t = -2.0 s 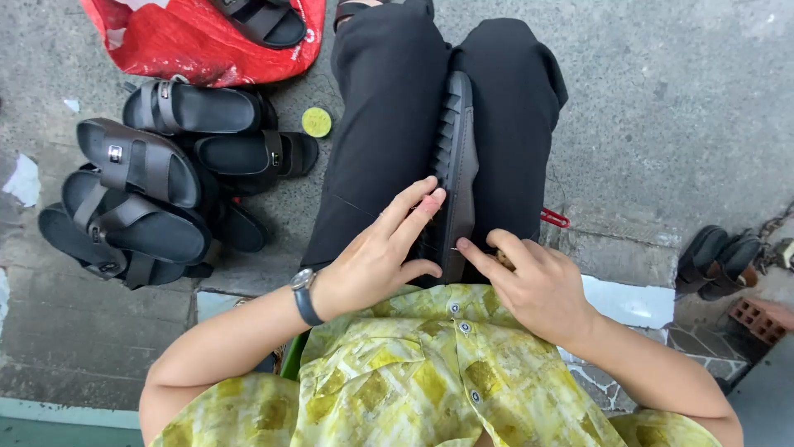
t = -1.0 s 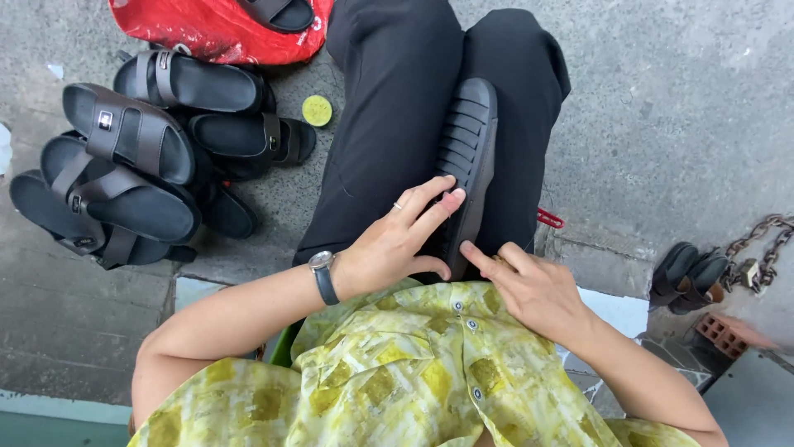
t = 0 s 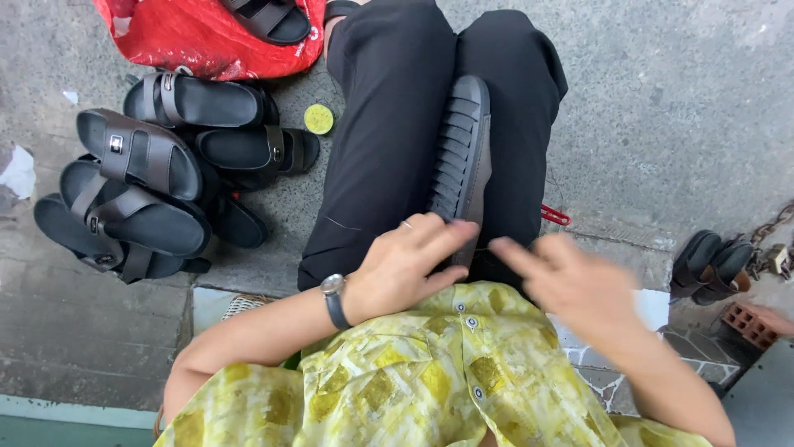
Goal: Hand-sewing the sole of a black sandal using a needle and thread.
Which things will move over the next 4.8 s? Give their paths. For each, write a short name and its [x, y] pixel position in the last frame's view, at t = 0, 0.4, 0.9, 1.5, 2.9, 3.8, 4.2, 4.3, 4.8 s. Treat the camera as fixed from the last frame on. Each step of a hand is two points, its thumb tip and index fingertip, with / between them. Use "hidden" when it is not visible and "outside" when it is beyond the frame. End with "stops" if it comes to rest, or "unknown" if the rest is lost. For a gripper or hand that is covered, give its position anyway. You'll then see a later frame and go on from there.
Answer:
sewing awl with wooden handle: [527, 276] [488, 280] [506, 265] [496, 266] [507, 257] [514, 277] [508, 270] [509, 249] [512, 248]
thin dark thread: [345, 226] [358, 235] [381, 201] [410, 158] hidden [525, 220] [514, 220] [414, 180] [351, 182]
left hand: [466, 266]/[472, 229] [455, 286]/[448, 288] [447, 264]/[437, 279] [377, 15]/[381, 68] [441, 247]/[445, 229] [458, 260]/[426, 272] [428, 94]/[441, 155] [407, 99]/[399, 135] [454, 255]/[463, 169]
right hand: [512, 278]/[486, 256] [494, 286]/[480, 278] [490, 287]/[493, 230] [478, 266]/[469, 246] [501, 264]/[473, 239] [495, 276]/[480, 238] [490, 252]/[470, 245] [495, 261]/[477, 232] [508, 255]/[474, 229]

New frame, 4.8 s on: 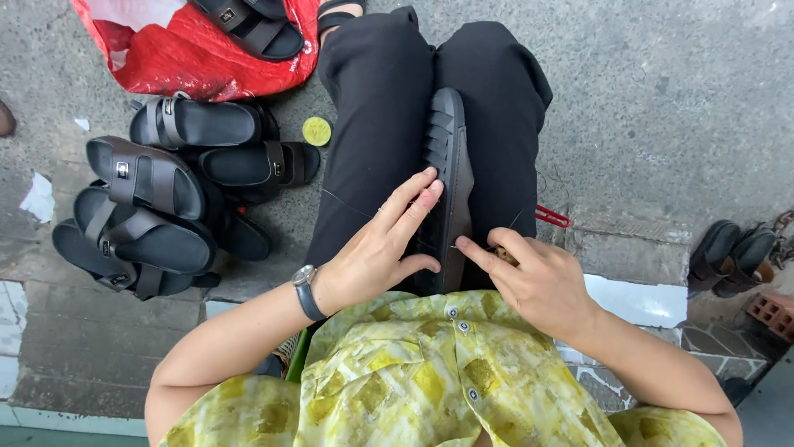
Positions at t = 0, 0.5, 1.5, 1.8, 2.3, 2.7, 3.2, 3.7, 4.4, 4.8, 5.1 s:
sewing awl with wooden handle: [501, 255] [468, 245] [465, 250] [464, 247] [461, 246] [469, 251] [525, 279] [654, 241] [503, 245] [499, 247] [469, 237]
thin dark thread: [337, 199] [337, 199] [330, 212] [320, 237] [316, 244] [300, 258] [341, 249] [503, 234] [400, 203] [353, 189] hidden
left hand: [443, 265]/[443, 181] [448, 264]/[445, 177] [435, 262]/[421, 224] [423, 262]/[423, 258] [433, 264]/[411, 243] [411, 254]/[419, 244] [446, 258]/[468, 248] [449, 282]/[436, 247] [369, 125]/[367, 137] [443, 266]/[441, 176] [442, 266]/[444, 173]
right hand: [498, 261]/[462, 237] [469, 254]/[456, 237] [463, 261]/[457, 235] [473, 258]/[461, 238] [461, 257]/[456, 237] [464, 260]/[465, 240] [522, 283]/[488, 267] [658, 256]/[690, 210] [490, 256]/[469, 232] [501, 257]/[466, 229] [480, 253]/[459, 229]

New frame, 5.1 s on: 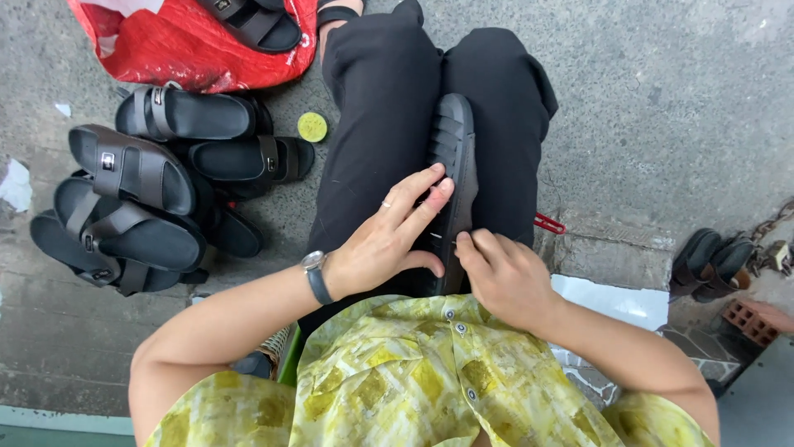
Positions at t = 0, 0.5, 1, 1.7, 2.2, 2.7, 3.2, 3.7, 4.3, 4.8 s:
sewing awl with wooden handle: [469, 245] [466, 251] [489, 258] [507, 266] [478, 276] [501, 265] [509, 261] [508, 279] [509, 251] [497, 249]
thin dark thread: hidden hidden hidden hidden [387, 230] [389, 230] [476, 263] [440, 230] [392, 187] [357, 172]
left hand: [443, 274]/[450, 182] [430, 280]/[434, 275] [442, 270]/[430, 226] [438, 254]/[434, 232] [454, 276]/[441, 282] [450, 274]/[443, 270] [443, 269]/[426, 236] [431, 231]/[448, 250] [343, 96]/[344, 99] [447, 264]/[452, 170]
right hand: [480, 261]/[460, 236] [472, 261]/[468, 241] [497, 264]/[459, 241] [505, 270]/[477, 244] [497, 275]/[476, 263] [515, 273]/[502, 264] [488, 264]/[490, 260] [483, 284]/[488, 246] [494, 252]/[471, 236] [504, 258]/[469, 230]

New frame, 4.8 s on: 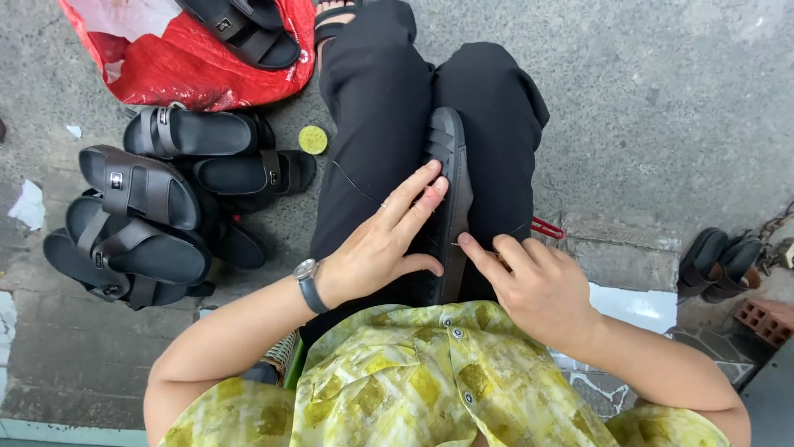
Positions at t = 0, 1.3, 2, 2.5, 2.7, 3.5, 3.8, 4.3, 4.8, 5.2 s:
sewing awl with wooden handle: [494, 255] [467, 248] [553, 269] [647, 279] [482, 260] [512, 280] [499, 246] [502, 246] [469, 244] [465, 243]
thin dark thread: [354, 184] [349, 203] [348, 216] [347, 227] [347, 231] [384, 206] [399, 196] [341, 225] stops
left hand: [444, 271]/[446, 179] [427, 270]/[418, 250] [456, 256]/[464, 239] [450, 278]/[442, 283] [456, 280]/[445, 280] [437, 209]/[459, 231] [372, 126]/[387, 146] [442, 261]/[443, 183] [443, 260]/[431, 211] [433, 254]/[433, 239]
right hand: [501, 264]/[465, 237] [465, 258]/[458, 234] [548, 268]/[503, 250] [618, 281]/[599, 252] [494, 271]/[479, 252] [484, 273]/[473, 266] [485, 258]/[467, 232] [498, 251]/[462, 230] [469, 252]/[467, 235] [472, 254]/[460, 238]

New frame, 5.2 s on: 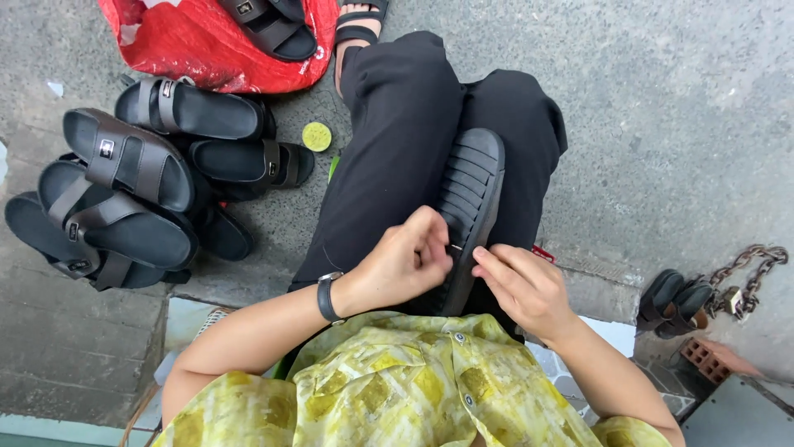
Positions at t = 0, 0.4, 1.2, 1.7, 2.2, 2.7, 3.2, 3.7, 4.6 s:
sewing awl with wooden handle: [479, 256] [506, 283] [491, 274] [492, 267] [508, 290] [522, 257] [504, 255] [485, 250] [503, 264]
thin dark thread: [369, 224] [370, 225] [377, 227] [377, 225] [405, 213] [434, 201] [382, 192] hidden hidden
left hand: [447, 263]/[449, 248] [473, 267]/[475, 264] [475, 281]/[465, 281] [481, 280]/[467, 281] [460, 264]/[451, 269] [421, 120]/[410, 135] [461, 264]/[479, 184] [458, 265]/[441, 256] unknown
right hand: [484, 266]/[476, 250] [519, 288]/[494, 269] [508, 282]/[498, 274] [501, 279]/[489, 267] [495, 286]/[489, 262] [512, 262]/[489, 240] [503, 259]/[479, 235] [484, 261]/[484, 242] [504, 278]/[504, 267]

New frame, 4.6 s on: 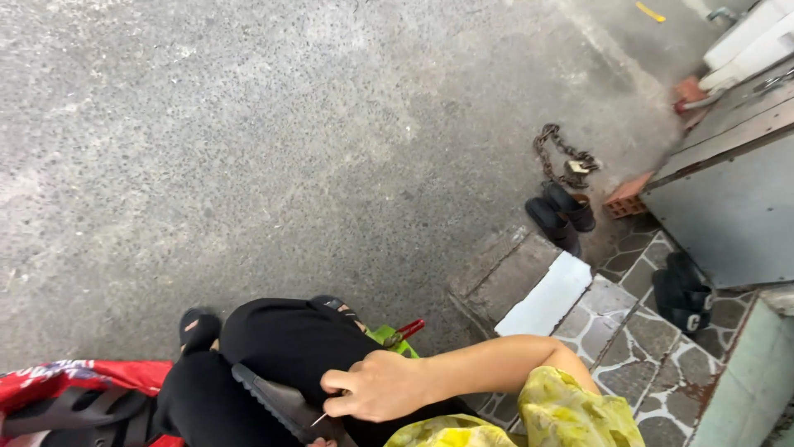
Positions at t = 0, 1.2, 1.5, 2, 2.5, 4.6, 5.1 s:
black sandal with ribbed sole: hidden [284, 416] [284, 416] [292, 410] [284, 414] [258, 422] [260, 416]
sewing awl with wooden handle: [333, 410] [323, 387] [326, 385] [315, 404] [310, 406] hidden hidden
right hand: [346, 414]/[333, 412] [326, 392]/[299, 403] [331, 390]/[299, 402] [319, 410]/[306, 404] [322, 403]/[304, 406] unknown

